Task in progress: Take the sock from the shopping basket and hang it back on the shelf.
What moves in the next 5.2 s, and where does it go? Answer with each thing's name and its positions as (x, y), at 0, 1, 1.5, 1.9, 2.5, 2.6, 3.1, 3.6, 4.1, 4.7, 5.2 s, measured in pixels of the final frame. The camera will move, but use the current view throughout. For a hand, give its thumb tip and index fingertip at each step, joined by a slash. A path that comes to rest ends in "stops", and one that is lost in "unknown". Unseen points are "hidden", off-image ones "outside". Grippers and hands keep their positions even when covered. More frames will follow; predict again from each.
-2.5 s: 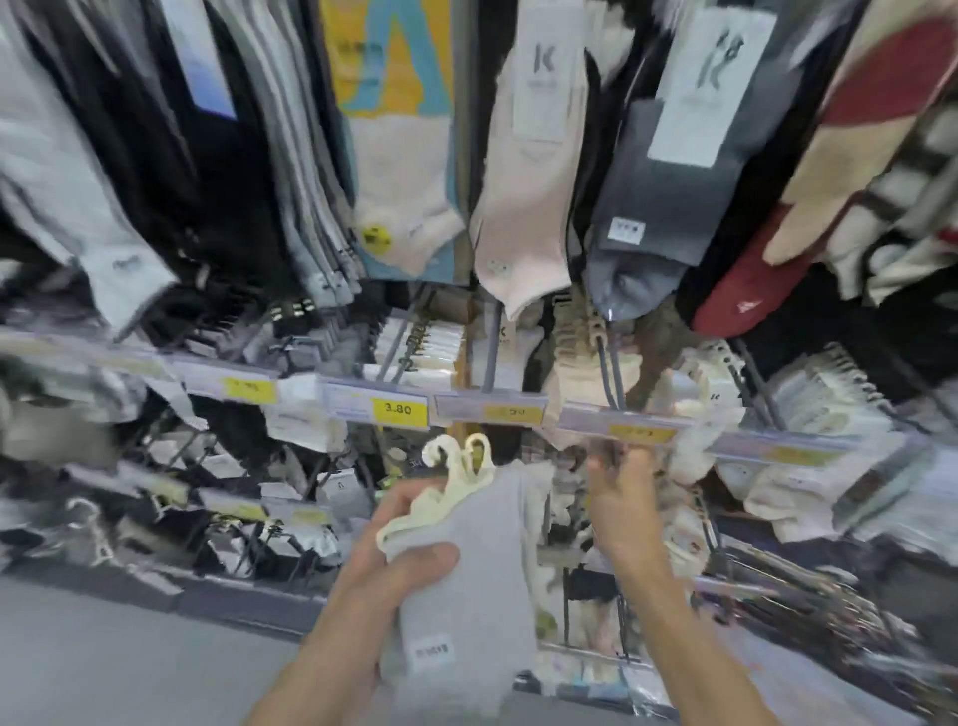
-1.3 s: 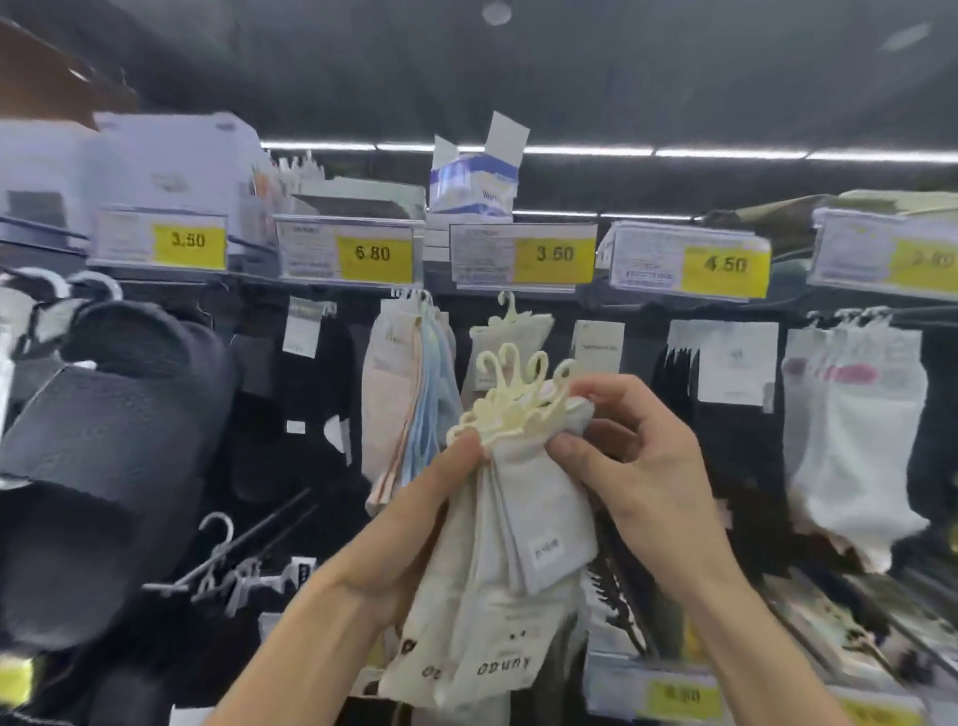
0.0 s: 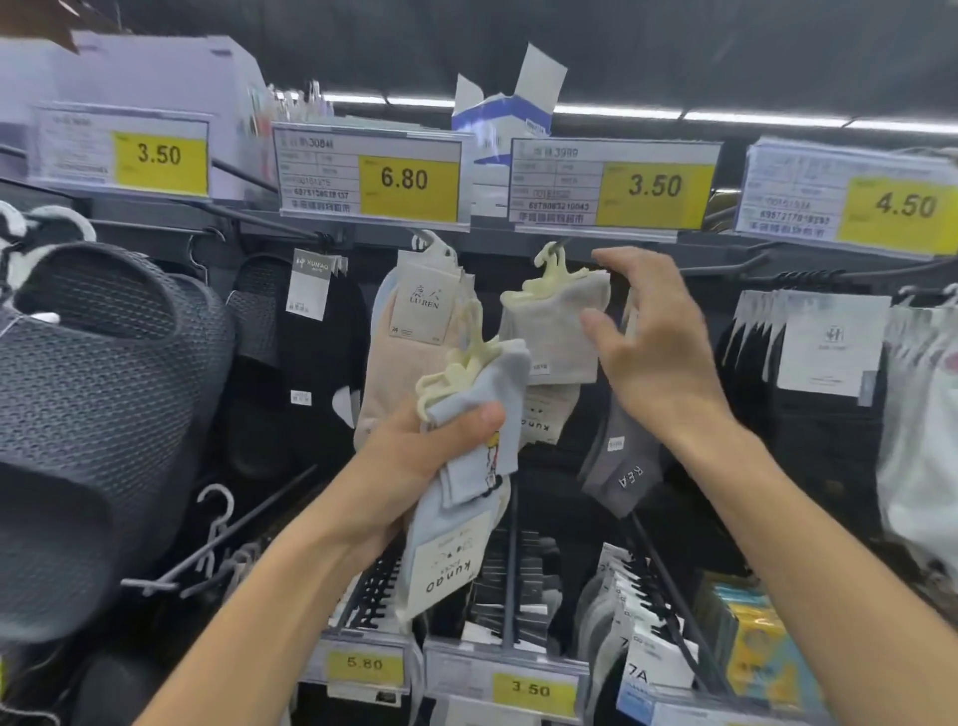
light blue cartoon socks: (464, 472) (498, 507) (516, 547) (529, 508) (567, 393) (572, 369) (561, 357) (511, 365) stops
left hand: (510, 417)/(511, 410) (550, 425)/(549, 385) (578, 494)/(598, 436) (561, 430)/(549, 387) (568, 320)/(570, 333) (579, 293)/(573, 303) (554, 294)/(527, 298) outside unknown
right hand: (588, 308)/(588, 251) (523, 435)/(544, 415) (536, 448)/(526, 442) (542, 407)/(536, 399) (583, 295)/(595, 257) (593, 278)/(592, 264) (567, 261)/(546, 275) (897, 709)/(892, 652) unknown

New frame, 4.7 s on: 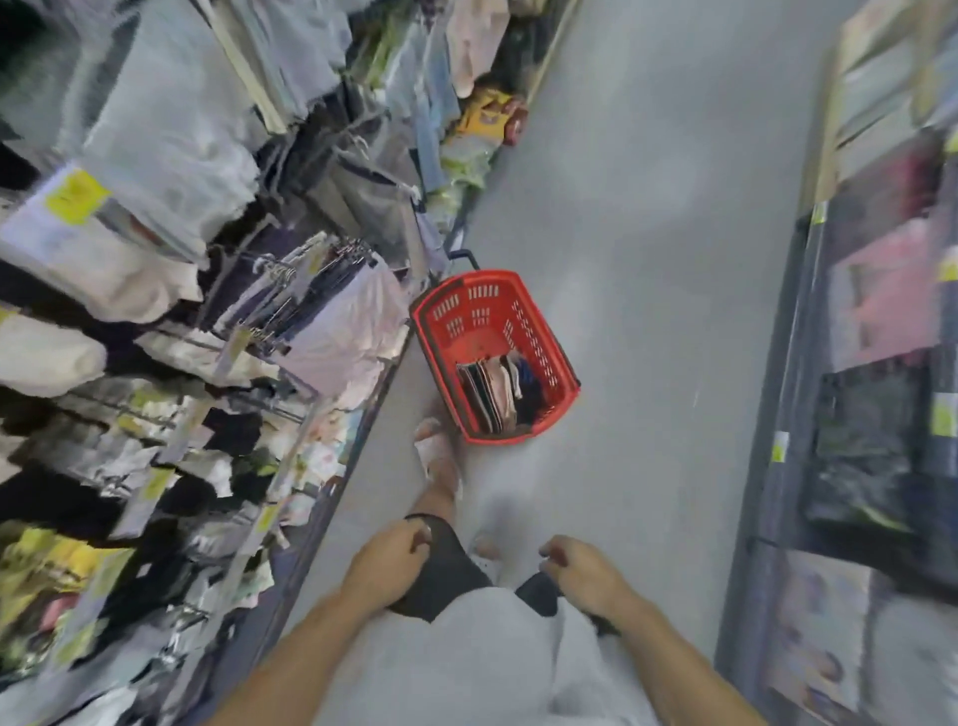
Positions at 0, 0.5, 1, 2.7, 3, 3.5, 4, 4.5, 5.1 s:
white Kunao socks with grey heel: hidden hidden hidden (405, 124) (258, 188) hidden hidden hidden hidden
left hand: (422, 542)/(430, 537) (492, 383)/(494, 390) (504, 383)/(494, 381) (396, 122)/(335, 48) (41, 61)/(6, 64) unknown
right hand: (545, 566)/(542, 556) (533, 381)/(528, 376) (515, 381)/(528, 375) (391, 88)/(377, 68) (89, 21)/outside unknown

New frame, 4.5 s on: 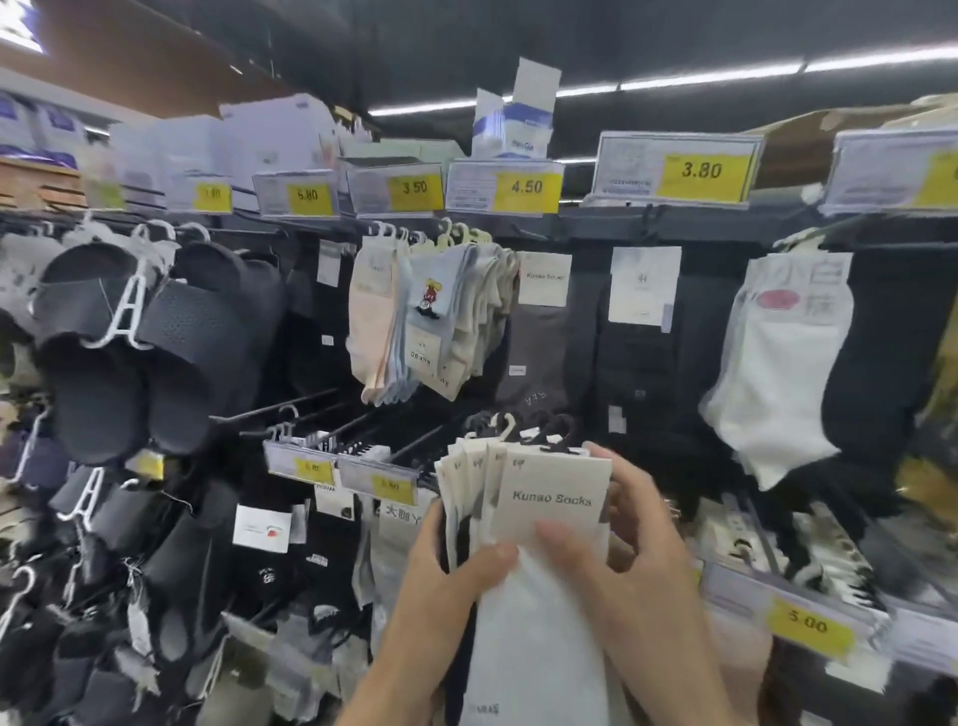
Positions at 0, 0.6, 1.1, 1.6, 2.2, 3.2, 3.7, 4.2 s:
light blue cartoon socks: (434, 311) (437, 283) (422, 274) (429, 275) (428, 274) (422, 290) stops
white Kunao socks with grey heel: (539, 621) (355, 439) (377, 421) (390, 422) (378, 417) (416, 435) (530, 372) (556, 387)
navy and cream Kunao socks with handwritten prices: hidden hidden hidden hidden hidden (398, 436) (414, 445) (419, 429)
left hand: (522, 568)/(503, 496) (371, 411)/(403, 379) (400, 359)/(414, 296) (413, 352)/(429, 287) (395, 349)/(420, 291) (426, 359)/(465, 350) (436, 375)/(446, 371) (455, 367)/(458, 373)
right hand: (549, 537)/(583, 445) (483, 238)/(474, 248) (443, 244)/(443, 254) (464, 231)/(462, 250) (462, 225)/(461, 226) (470, 346)/(497, 326) (566, 282)/(572, 270) (539, 275)/(562, 249)

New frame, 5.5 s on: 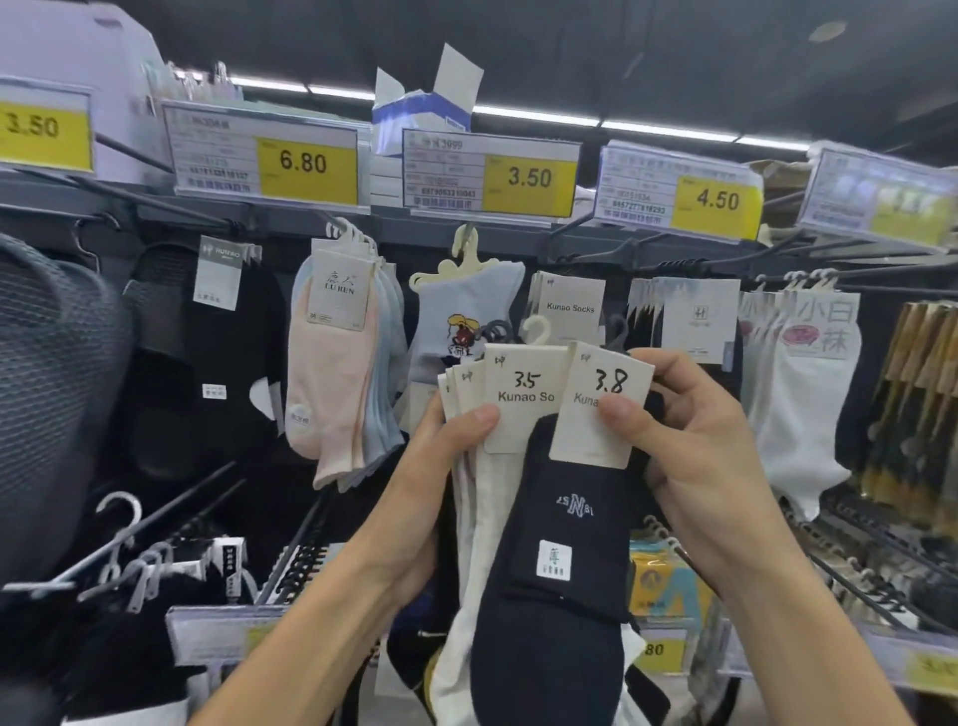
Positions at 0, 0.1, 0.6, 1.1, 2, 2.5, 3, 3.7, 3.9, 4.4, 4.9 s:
navy and cream Kunao socks with handwritten prices: (566, 554) (559, 556) (609, 467) (599, 380) (580, 340) (580, 340) (580, 340) hidden hidden hidden hidden
grey Kunao socks: hidden hidden (497, 590) (504, 592) (507, 596) (525, 589) (530, 589) (598, 394) (593, 402) (591, 366) (591, 366)
black Kunao socks: hidden hidden hidden hidden hidden hidden hidden (518, 602) (514, 605) (518, 610) (537, 607)
black Classics socks with yellow heel: hidden hidden hidden hidden hidden hidden hidden (425, 679) (419, 685) (422, 684) (440, 650)
left hand: (498, 420)/(511, 396) (500, 418)/(509, 394) (501, 427)/(491, 393) (514, 435)/(509, 410) (520, 442)/(501, 399) (494, 418)/(498, 400) (492, 416)/(473, 397) (493, 433)/(480, 400) (486, 432)/(472, 399) (503, 434)/(476, 387) (483, 436)/(501, 387)
right hand: (613, 398)/(617, 362) (613, 404)/(617, 363) (638, 340)/(657, 318) (593, 291)/(606, 262) (531, 443)/(547, 375) (551, 446)/(568, 409) (560, 444)/(564, 405) (617, 316)/(626, 263) (607, 324)/(624, 263) (517, 471)/(549, 391) (535, 465)/(568, 391)

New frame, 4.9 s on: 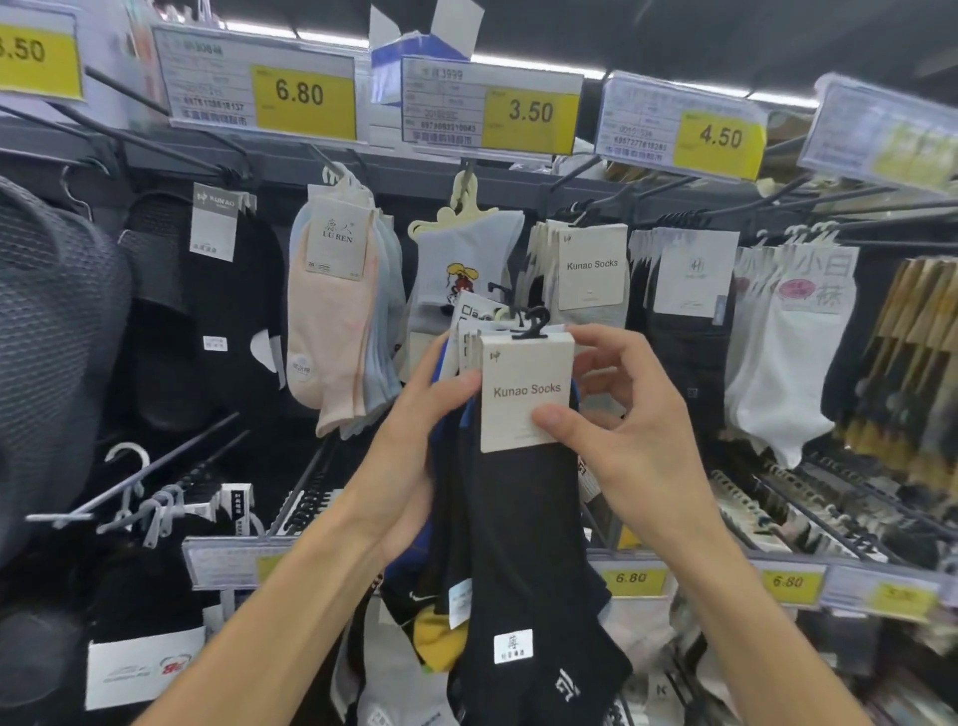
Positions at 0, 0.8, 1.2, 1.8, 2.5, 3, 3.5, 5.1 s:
black Kunao socks: (531, 531) (591, 484) (634, 395) (616, 371) (585, 439) (593, 426) (615, 355) (604, 374)
black Classics socks with yellow heel: (442, 569) (479, 502) (495, 519) (494, 512) (493, 524) (488, 525) (488, 532) outside
navy Classics socks with blue heel: hidden (554, 352) (590, 290) hidden hidden (524, 424) (555, 424) outside
left hand: (482, 375)/(500, 330) (473, 359)/(479, 338) (480, 364)/(488, 344) (480, 360)/(483, 342) (502, 371)/(484, 342) (490, 368)/(475, 332) (499, 380)/(476, 336) unknown
right hand: (532, 404)/(565, 332) (622, 346)/(628, 313) (655, 274)/(665, 231) (630, 269)/(648, 212) (590, 330)/(599, 297) (608, 316)/(610, 292) (629, 244)/(636, 223) (873, 659)/(931, 631)

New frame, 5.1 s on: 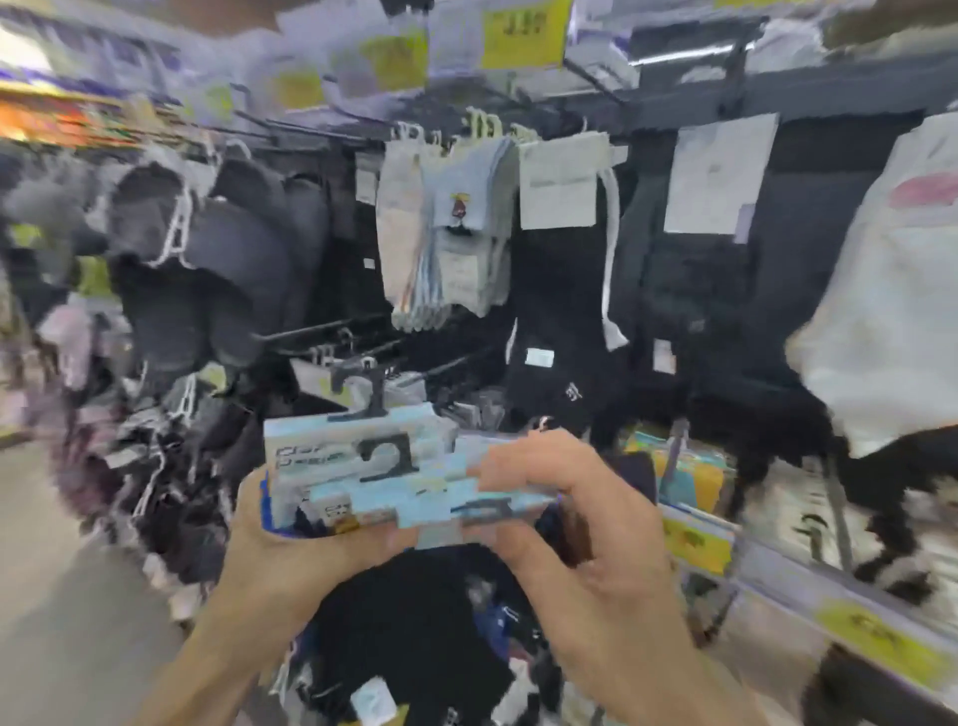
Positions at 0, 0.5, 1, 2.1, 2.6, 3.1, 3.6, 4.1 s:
black Classics socks with yellow heel: (397, 629) (267, 693) (728, 655) outside hidden hidden hidden hidden
navy Classics socks with blue heel: (501, 599) (355, 688) outside outside outside outside stops
bright blue Classics socks with orange trim: hidden (223, 570) (672, 436) outside outside outside outside outside
right hand: (473, 501)/(477, 474) (366, 577)/(385, 539) outside outside outside outside outside outside

